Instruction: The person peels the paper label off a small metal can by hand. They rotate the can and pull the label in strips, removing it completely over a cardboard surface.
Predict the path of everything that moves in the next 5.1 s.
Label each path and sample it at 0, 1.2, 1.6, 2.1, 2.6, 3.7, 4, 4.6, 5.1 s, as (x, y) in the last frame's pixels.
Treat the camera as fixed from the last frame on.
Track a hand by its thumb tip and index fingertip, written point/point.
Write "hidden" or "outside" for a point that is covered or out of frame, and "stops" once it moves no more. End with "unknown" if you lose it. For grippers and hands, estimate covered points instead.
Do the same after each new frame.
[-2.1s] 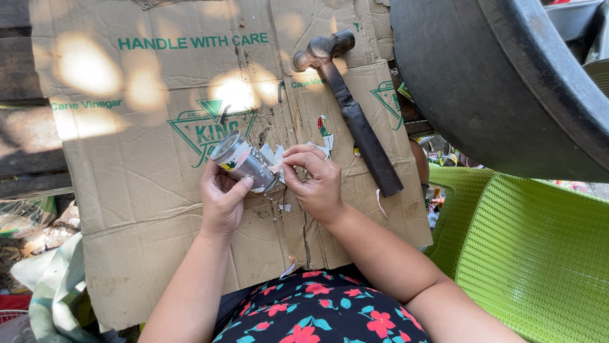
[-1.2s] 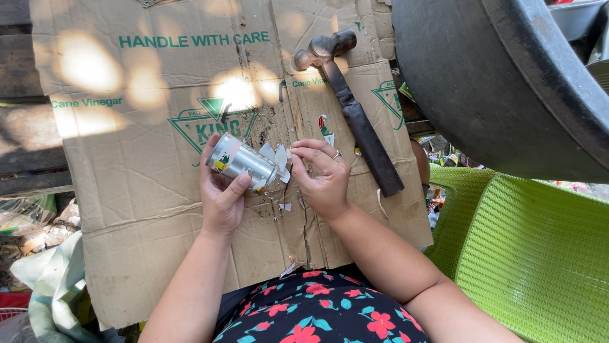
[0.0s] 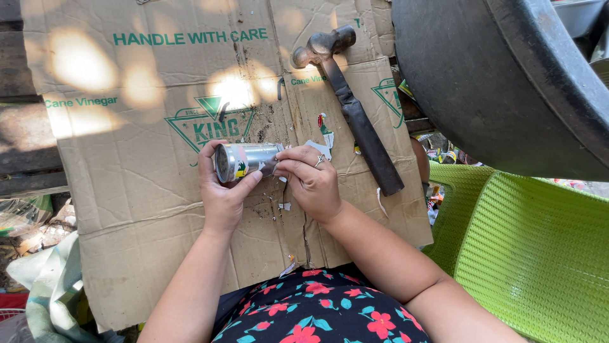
small metal can: (249, 162) (250, 160) (252, 162) (250, 162) (246, 159) (264, 173) stops
left hand: (260, 172)/(221, 143) (263, 170)/(223, 142) (265, 173)/(227, 145) (263, 172)/(224, 146) (257, 168)/(219, 151) (276, 191)/(241, 155) (289, 198)/(248, 161) (274, 192)/(252, 155) (278, 193)/(249, 153)
right hand: (273, 166)/(277, 169) (274, 165)/(283, 163) (277, 164)/(278, 162) (278, 157)/(279, 161) (284, 159)/(282, 162) (276, 175)/(277, 158) (282, 168)/(284, 164) (291, 160)/(293, 162) (290, 164)/(288, 163)

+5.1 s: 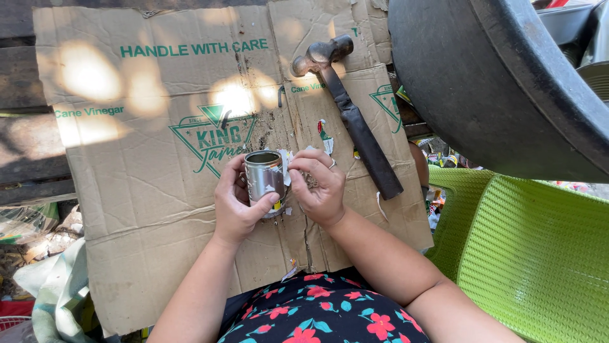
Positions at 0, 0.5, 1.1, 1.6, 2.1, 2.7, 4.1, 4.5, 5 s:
left hand: (278, 197)/(249, 157) (291, 196)/(250, 164) (292, 192)/(252, 164) (286, 192)/(250, 166) (291, 194)/(253, 165) (275, 192)/(241, 158) (295, 202)/(259, 170) stops
right hand: (289, 168)/(288, 167) (282, 171)/(283, 169) (283, 168)/(285, 172) (286, 165)/(281, 163) (282, 168)/(285, 168) (296, 161)/(291, 166) (277, 179)/(282, 174) (279, 178)/(282, 174) (284, 175)/(282, 171)

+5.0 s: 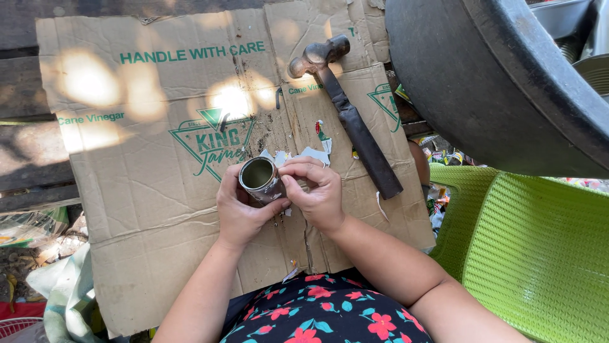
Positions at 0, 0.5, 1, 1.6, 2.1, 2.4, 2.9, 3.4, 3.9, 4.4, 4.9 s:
small metal can: (262, 181) (264, 181) (261, 179) (264, 177) (265, 177) (264, 176) (263, 175) (262, 176) (263, 175) (252, 179) (249, 177)
left hand: (295, 200)/(259, 172) (294, 202)/(258, 171) (296, 199)/(261, 161) (295, 197)/(262, 158) (294, 195)/(264, 161) (294, 197)/(262, 157) (293, 196)/(264, 161) (290, 200)/(259, 168) (284, 195)/(258, 163) (260, 197)/(245, 169) (243, 186)/(239, 165)
right hand: (282, 176)/(280, 172) (306, 162)/(299, 184) (274, 181)/(277, 172) (277, 174)/(279, 171) (278, 174)/(280, 169) (277, 174)/(280, 170) (280, 172)/(280, 167) (275, 175)/(279, 170) (287, 167)/(281, 164) (292, 164)/(284, 165) (280, 171)/(283, 172)

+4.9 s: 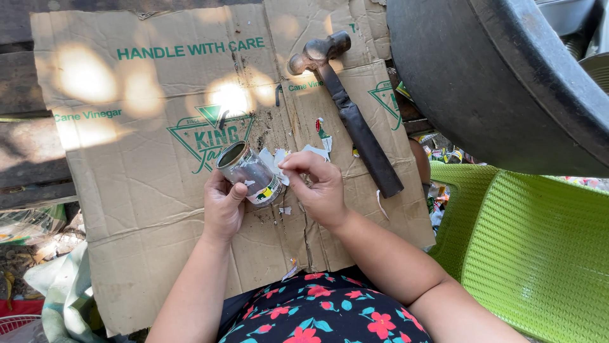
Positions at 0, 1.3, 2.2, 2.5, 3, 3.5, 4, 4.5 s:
left hand: (244, 184)/(240, 163) (260, 173)/(251, 174) (256, 171)/(250, 176) (256, 171)/(249, 176) (260, 173)/(252, 178) (250, 172)/(248, 182) (266, 185)/(246, 171) (264, 183)/(245, 169)
right hand: (281, 169)/(284, 169) (269, 194)/(271, 195) (271, 195)/(269, 192) (269, 193)/(267, 193) (270, 191)/(270, 191) (283, 172)/(282, 173) (275, 183)/(273, 183) (274, 184)/(272, 184)

